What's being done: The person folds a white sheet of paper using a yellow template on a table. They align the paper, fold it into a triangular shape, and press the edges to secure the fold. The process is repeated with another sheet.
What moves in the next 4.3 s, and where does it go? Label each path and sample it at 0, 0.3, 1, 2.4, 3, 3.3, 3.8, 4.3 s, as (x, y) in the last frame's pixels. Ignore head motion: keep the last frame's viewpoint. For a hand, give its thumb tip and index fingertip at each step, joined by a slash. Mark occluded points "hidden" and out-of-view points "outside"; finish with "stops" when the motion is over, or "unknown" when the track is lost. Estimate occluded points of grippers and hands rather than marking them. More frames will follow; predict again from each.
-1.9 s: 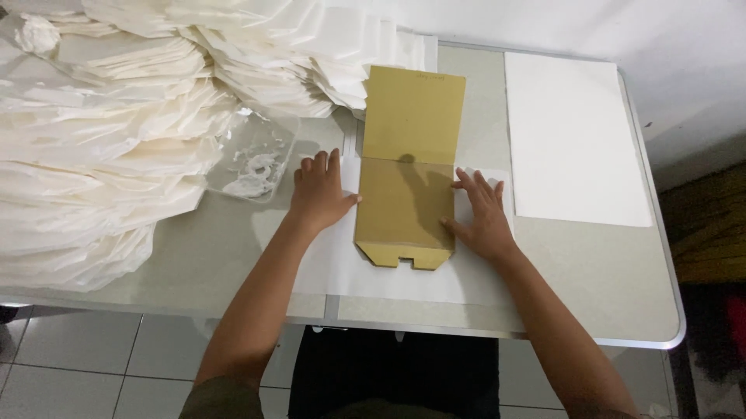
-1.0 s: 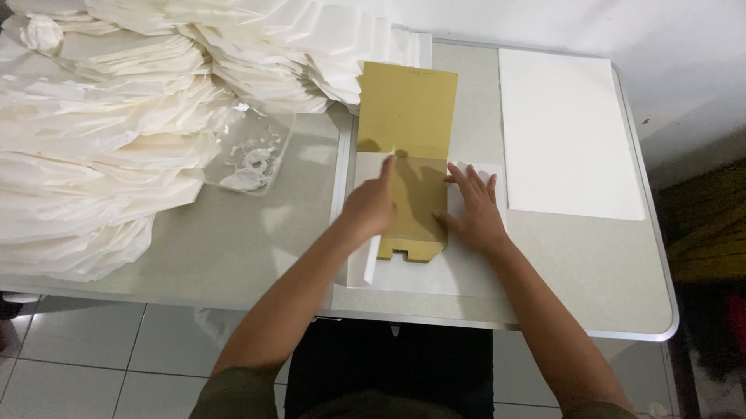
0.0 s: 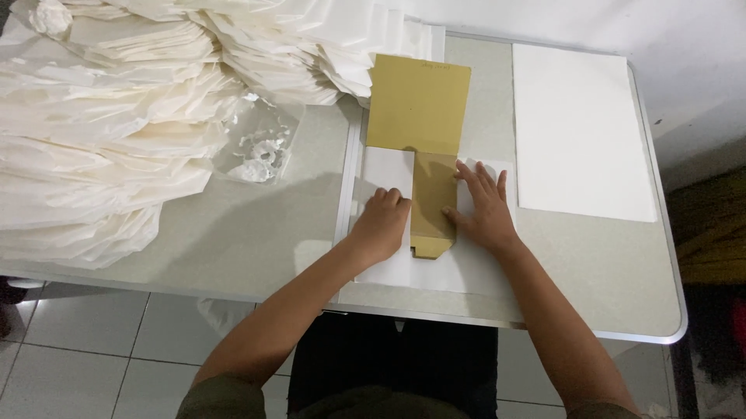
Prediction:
left hand: (393, 223)/(405, 207) (395, 225)/(406, 203) (397, 227)/(406, 200) (376, 304)/(373, 261) (376, 279)/(353, 284) (387, 240)/(371, 252) (379, 284)/(353, 294) (388, 216)/(400, 201)
right hand: (446, 208)/(456, 164) (446, 209)/(455, 165) (410, 227)/(409, 182) (416, 226)/(405, 190) (417, 226)/(404, 190) (416, 226)/(405, 190) (417, 226)/(404, 190) (416, 225)/(412, 186)

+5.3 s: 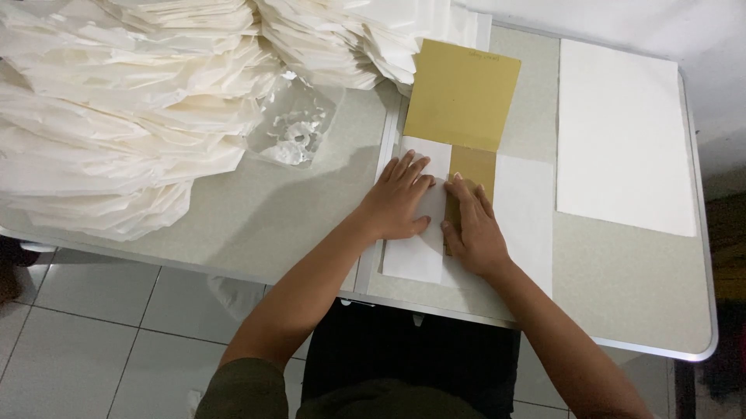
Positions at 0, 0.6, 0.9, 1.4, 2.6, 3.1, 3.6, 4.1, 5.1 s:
left hand: (426, 219)/(431, 184) (433, 220)/(435, 182) (436, 220)/(436, 183) (435, 213)/(435, 181) (427, 197)/(430, 188) (440, 223)/(434, 187) (435, 225)/(433, 175) (437, 224)/(433, 167) (435, 222)/(433, 164)
right hand: (447, 223)/(455, 178) (448, 223)/(453, 183) (446, 206)/(459, 165) (292, 193)/(292, 143) (280, 185)/(282, 152) (284, 174)/(279, 131) (428, 180)/(435, 147) (451, 191)/(447, 165) (450, 183)/(448, 154)

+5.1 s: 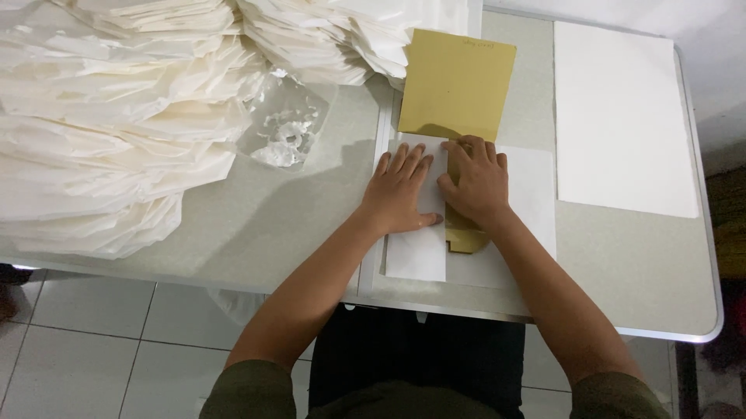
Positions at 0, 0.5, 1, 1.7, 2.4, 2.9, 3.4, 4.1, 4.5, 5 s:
right hand: (448, 177)/(445, 147) (450, 177)/(443, 150) (448, 187)/(439, 161) (447, 208)/(439, 181) (449, 218)/(439, 196) (451, 202)/(440, 175) (453, 174)/(443, 148) (451, 194)/(439, 171) (450, 210)/(440, 185) (454, 195)/(446, 173)

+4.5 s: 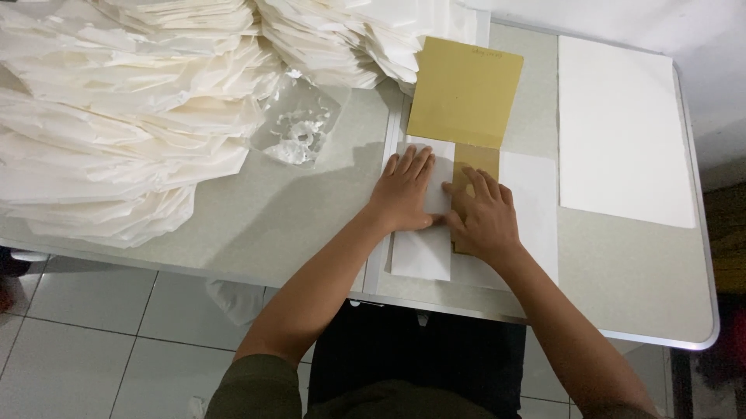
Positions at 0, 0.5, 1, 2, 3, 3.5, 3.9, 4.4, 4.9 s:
left hand: (427, 219)/(431, 159) (440, 222)/(432, 159) (444, 221)/(432, 158) (434, 219)/(431, 159) (432, 219)/(432, 159) (426, 218)/(432, 159) (445, 224)/(431, 159) stops
right hand: (454, 212)/(444, 188) (458, 198)/(451, 176) (454, 175)/(445, 152) (458, 208)/(450, 189) (458, 200)/(446, 174) (456, 218)/(443, 192) (461, 225)/(446, 200) (457, 203)/(449, 176) (456, 218)/(444, 192)

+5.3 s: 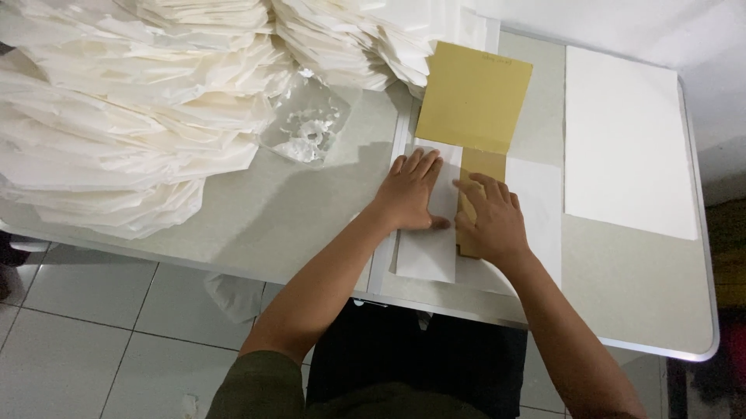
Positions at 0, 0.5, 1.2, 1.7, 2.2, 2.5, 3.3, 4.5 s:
left hand: (452, 227)/(439, 161) (446, 223)/(439, 160) (435, 191)/(441, 163) (441, 179)/(444, 159) (448, 223)/(440, 157) (449, 224)/(438, 157) (446, 235)/(449, 169) (439, 246)/(450, 162)
right hand: (466, 214)/(457, 184) (462, 217)/(452, 193) (308, 174)/(302, 136) (300, 178)/(303, 144) (473, 209)/(454, 174) (468, 259)/(454, 228) (458, 287)/(441, 252) (461, 250)/(450, 206)

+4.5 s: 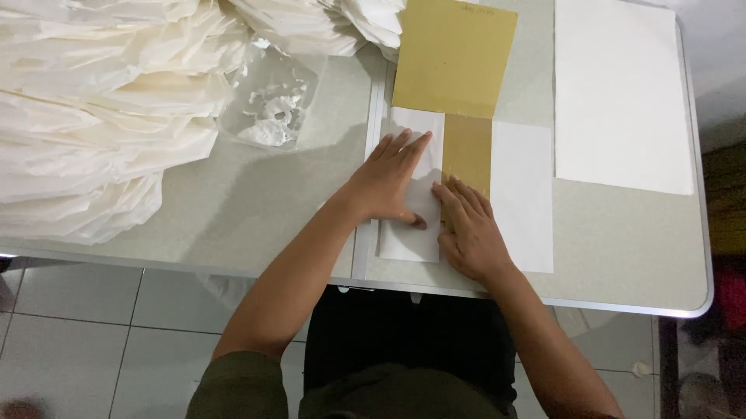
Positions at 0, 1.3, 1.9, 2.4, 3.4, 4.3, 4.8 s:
left hand: (425, 230)/(431, 138) (409, 203)/(412, 150) (417, 227)/(420, 154) stops
right hand: (448, 232)/(433, 187) (450, 233)/(434, 191) (449, 243)/(432, 220) (440, 245)/(433, 210) (433, 285)/(428, 248) (427, 283)/(428, 249) (414, 272)/(427, 234)

